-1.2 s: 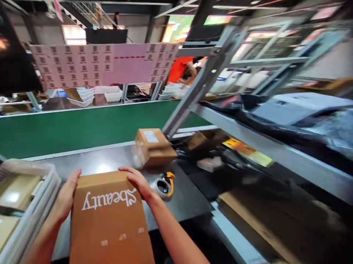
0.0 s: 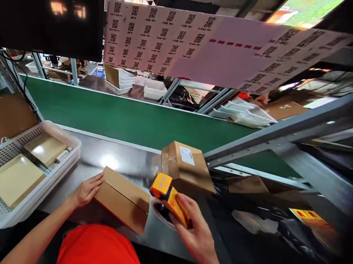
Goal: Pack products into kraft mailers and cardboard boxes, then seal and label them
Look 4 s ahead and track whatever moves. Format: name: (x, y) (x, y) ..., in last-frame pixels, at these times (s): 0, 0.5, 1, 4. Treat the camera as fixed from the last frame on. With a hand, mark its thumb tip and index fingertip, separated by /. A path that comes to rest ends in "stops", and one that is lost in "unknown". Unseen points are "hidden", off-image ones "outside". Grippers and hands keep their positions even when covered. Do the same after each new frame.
brown Sbeauty cardboard box: (123, 199) (111, 204) hidden (125, 214)
yellow tape dispenser: (168, 203) (128, 199) (126, 198) (178, 215)
left hand: (99, 189)/(105, 180) (105, 181)/(109, 182) unknown
right hand: (169, 215)/(171, 197) (149, 212)/(130, 198) (141, 213)/(127, 197) unknown

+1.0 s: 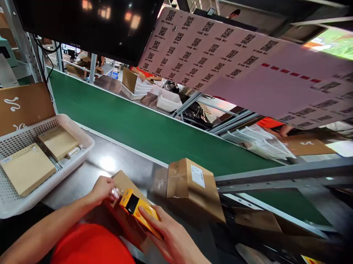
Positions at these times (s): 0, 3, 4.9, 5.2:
brown Sbeauty cardboard box: hidden (138, 229) (117, 185) (117, 185)
yellow tape dispenser: (139, 211) (192, 241) stops
tan product box: (58, 142) (58, 142) hidden (79, 135)

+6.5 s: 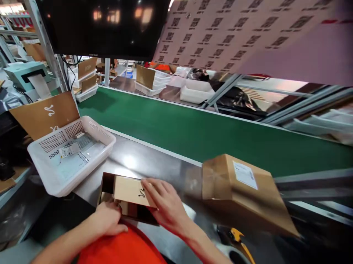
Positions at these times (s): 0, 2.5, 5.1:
brown Sbeauty cardboard box: (128, 199) (125, 194) (147, 206)
tan product box: (113, 204) (120, 200) hidden
tan product box: (134, 191) (120, 184) hidden
left hand: (129, 228)/(125, 218) (101, 135)/(97, 136) (133, 187)/(136, 186)
right hand: (151, 200)/(141, 180) (139, 200)/(137, 199) unknown

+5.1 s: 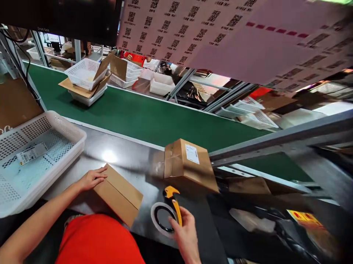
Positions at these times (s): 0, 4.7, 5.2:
brown Sbeauty cardboard box: (118, 194) hidden (130, 178)
white shipping label: (32, 154) (36, 152) (71, 150)
left hand: (105, 180)/(108, 178) (47, 150)/(39, 152) (63, 155)/(68, 154)

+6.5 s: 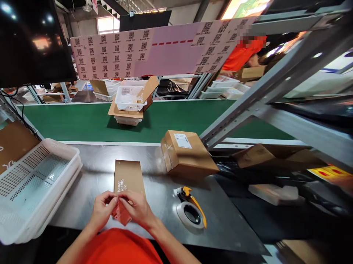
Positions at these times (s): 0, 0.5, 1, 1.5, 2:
white shipping label: (121, 211) (119, 211) (127, 229) (123, 210) (123, 212)
left hand: (118, 196)/(119, 200) (119, 196)/(119, 202) (125, 205)/(120, 209) (127, 202)/(126, 208) (112, 199)/(109, 202)
right hand: (120, 198)/(116, 199) (119, 200)/(115, 201) (129, 212)/(125, 214) (129, 204)/(126, 205) (140, 211)/(138, 214)

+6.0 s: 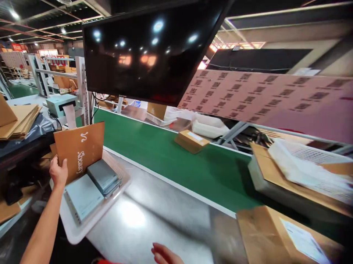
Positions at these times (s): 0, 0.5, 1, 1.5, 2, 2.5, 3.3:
brown Sbeauty cardboard box: (81, 151) (191, 245) outside outside outside outside outside
left hand: (64, 158)/(60, 157) (174, 249)/(192, 244) (171, 195)/(173, 182) (171, 189)/(165, 177) (173, 199)/(165, 187) (180, 197)/(177, 190) (163, 235)/(169, 230)

